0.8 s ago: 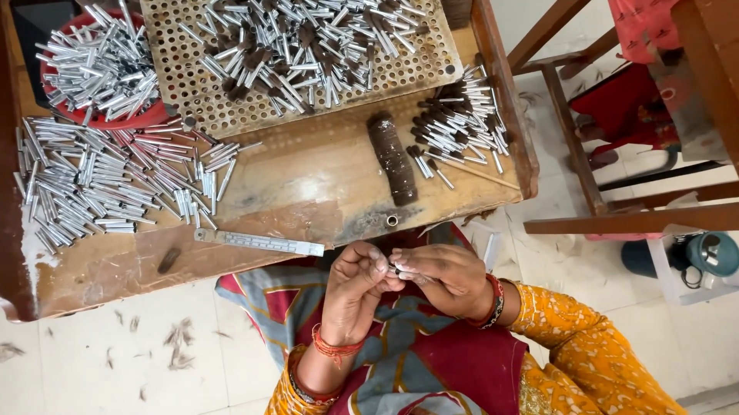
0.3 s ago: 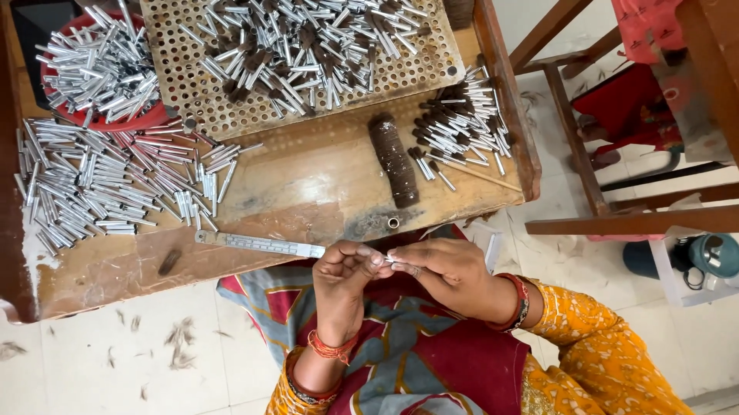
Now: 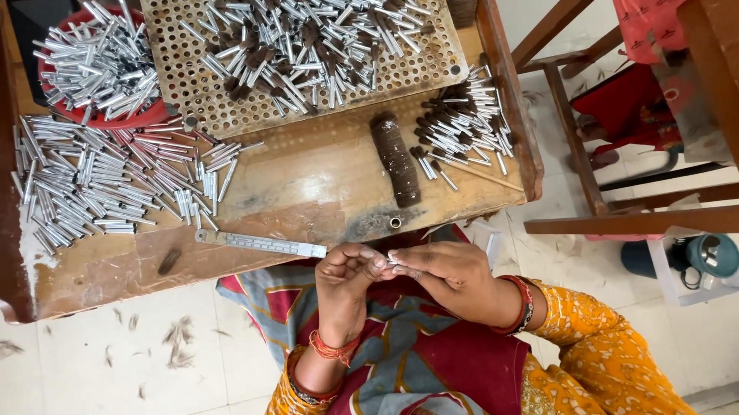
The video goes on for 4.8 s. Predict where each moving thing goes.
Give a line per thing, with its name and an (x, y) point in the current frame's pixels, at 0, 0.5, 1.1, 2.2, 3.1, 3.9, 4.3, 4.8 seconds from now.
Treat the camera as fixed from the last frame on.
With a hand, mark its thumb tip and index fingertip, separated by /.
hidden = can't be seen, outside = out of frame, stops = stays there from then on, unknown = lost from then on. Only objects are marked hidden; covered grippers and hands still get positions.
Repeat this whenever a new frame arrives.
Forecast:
silver ferrule with brown bristles: (391, 263) (391, 264) (391, 267) (386, 249) (404, 236) (430, 206) (406, 222) (393, 239)
left hand: (379, 260)/(374, 255) (379, 263)/(372, 256) (378, 264)/(374, 258) (380, 256)/(377, 244) (357, 233)/(353, 223) (369, 238)/(360, 226) (390, 251)/(382, 245) (394, 254)/(388, 247)
right hand: (409, 272)/(398, 256) (407, 281)/(401, 233) (411, 276)/(403, 262) (410, 256)/(409, 237) (448, 256)/(425, 239) (466, 224)/(453, 207) (420, 232)/(417, 218) (400, 242)/(401, 238)

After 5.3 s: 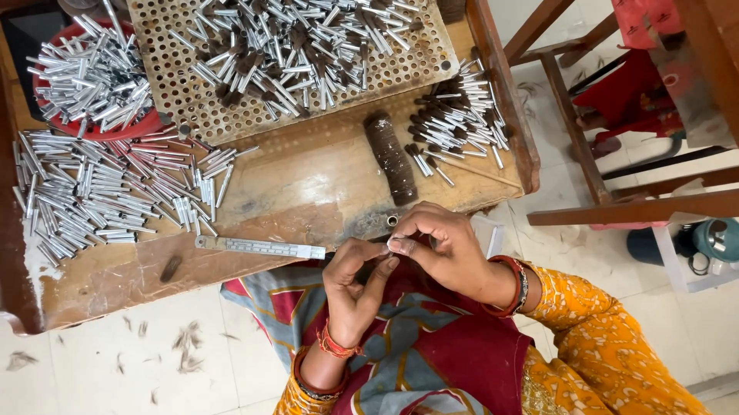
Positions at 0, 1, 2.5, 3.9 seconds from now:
silver ferrule with brown bristles: (390, 244) (339, 257) (368, 245) hidden
left hand: (390, 260)/(386, 250) (304, 266)/(292, 251) (363, 269)/(361, 258) (383, 165)/(375, 118)
right hand: (394, 244)/(400, 241) (355, 265)/(343, 256) (382, 255)/(377, 248) (445, 204)/(426, 190)

